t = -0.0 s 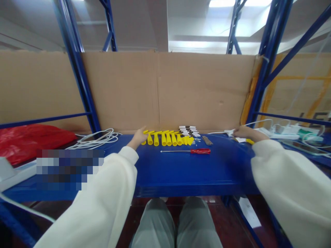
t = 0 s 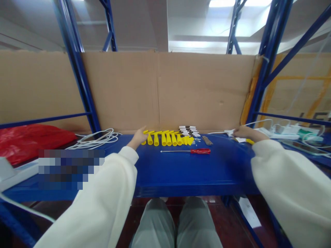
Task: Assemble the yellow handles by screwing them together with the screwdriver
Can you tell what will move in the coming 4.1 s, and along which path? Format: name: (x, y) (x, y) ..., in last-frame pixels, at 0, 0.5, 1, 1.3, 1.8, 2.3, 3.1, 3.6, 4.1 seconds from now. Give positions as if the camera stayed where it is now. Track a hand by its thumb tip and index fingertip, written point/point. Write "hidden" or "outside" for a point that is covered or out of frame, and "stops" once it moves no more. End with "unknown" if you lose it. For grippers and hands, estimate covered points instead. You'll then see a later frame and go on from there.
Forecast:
yellow T-shaped scraper handle: (250, 141) (234, 131) (215, 118) (169, 128) (169, 135) (168, 138) (149, 132) (146, 135) (140, 134)
black and white blade sleeve: hidden hidden (208, 114) (159, 119) (159, 126) (159, 128) (169, 131) (166, 134) (161, 142)
left hand: (148, 134)/(148, 126) (148, 138)/(150, 130) (155, 135)/(154, 130) (157, 131)/(155, 127) (154, 126)/(158, 131) (153, 133)/(153, 133) (157, 132)/(157, 132) (160, 135)/(160, 134) (144, 129)/(148, 131)

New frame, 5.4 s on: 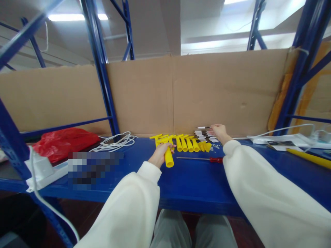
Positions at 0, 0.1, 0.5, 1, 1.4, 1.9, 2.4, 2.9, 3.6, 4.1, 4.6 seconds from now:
red-handled screwdriver: (213, 160) (213, 160) (213, 160) (213, 160) (215, 163) (215, 156) (216, 151) (215, 150) (215, 151) stops
left hand: (173, 145)/(171, 141) (173, 145)/(172, 140) (172, 144)/(172, 139) (169, 141)/(170, 140) (172, 144)/(171, 146) (176, 149)/(174, 151) (176, 149)/(173, 150) (176, 148)/(172, 150) (176, 149)/(174, 150) (177, 151)/(175, 151) (178, 152)/(176, 153)
right hand: (208, 127)/(209, 125) (206, 128)/(207, 126) (207, 130)/(211, 126) (204, 147)/(206, 148) (208, 162)/(210, 160) (209, 156)/(210, 155) (210, 150)/(211, 150) (210, 150)/(210, 149) (209, 151)/(210, 149) (213, 150)/(211, 149) (213, 152)/(211, 147)

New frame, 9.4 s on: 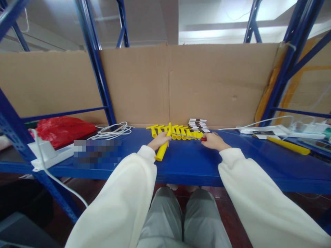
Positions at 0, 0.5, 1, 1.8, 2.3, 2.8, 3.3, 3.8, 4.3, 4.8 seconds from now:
yellow T-shaped scraper handle: (164, 146) (164, 146) (164, 146) (164, 146) (166, 146) (180, 145) (180, 147) stops
red-handled screwdriver: (203, 139) (203, 139) (203, 138) (204, 140) (199, 143) (195, 145) stops
left hand: (170, 140)/(170, 140) (170, 140)/(170, 140) (170, 140)/(170, 140) (171, 140)/(171, 140) (172, 139)/(174, 137) (188, 141)/(191, 137) (186, 143)/(188, 142) (186, 144)/(187, 144) (184, 142)/(187, 139) (184, 141)/(188, 137)
right hand: (203, 141)/(202, 140) (203, 141)/(202, 141) (202, 141)/(202, 142) (204, 142)/(203, 140) (197, 146)/(197, 145) (192, 135)/(190, 134) (192, 135)/(190, 136) (192, 137)/(190, 137) (194, 136)/(193, 138) (209, 136)/(208, 137)

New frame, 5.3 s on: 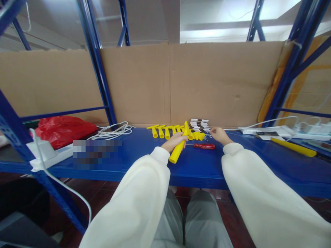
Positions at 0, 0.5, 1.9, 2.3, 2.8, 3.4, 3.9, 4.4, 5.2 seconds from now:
yellow T-shaped scraper handle: (179, 146) (178, 144) (175, 136) (168, 139) (168, 140) (168, 140) (170, 143) (174, 147) (168, 144)
left hand: (187, 140)/(187, 140) (186, 137)/(186, 139) (182, 126)/(184, 126) (172, 128)/(174, 128) (173, 129)/(173, 129) (173, 129)/(173, 129) (178, 133)/(178, 132) (184, 142)/(185, 137) (173, 134)/(170, 125)
right hand: (210, 132)/(208, 133) (195, 133)/(195, 135) (211, 131)/(213, 135) (215, 134)/(217, 139) (212, 138)/(211, 141) (209, 138)/(208, 140) (210, 138)/(208, 140) (205, 138)/(204, 141) (198, 148)/(199, 147)

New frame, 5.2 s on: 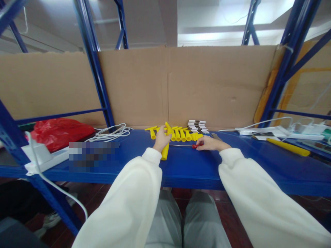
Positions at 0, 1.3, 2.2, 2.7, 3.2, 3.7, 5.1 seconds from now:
red-handled screwdriver: (195, 147) (201, 136) (201, 136) (201, 137) (201, 137) (201, 140) (201, 140)
right hand: (196, 149)/(197, 148) (200, 139)/(202, 136) (200, 139)/(201, 136) (200, 139)/(200, 136) (202, 138)/(202, 137) (201, 141)/(201, 141) (199, 142)/(201, 144)

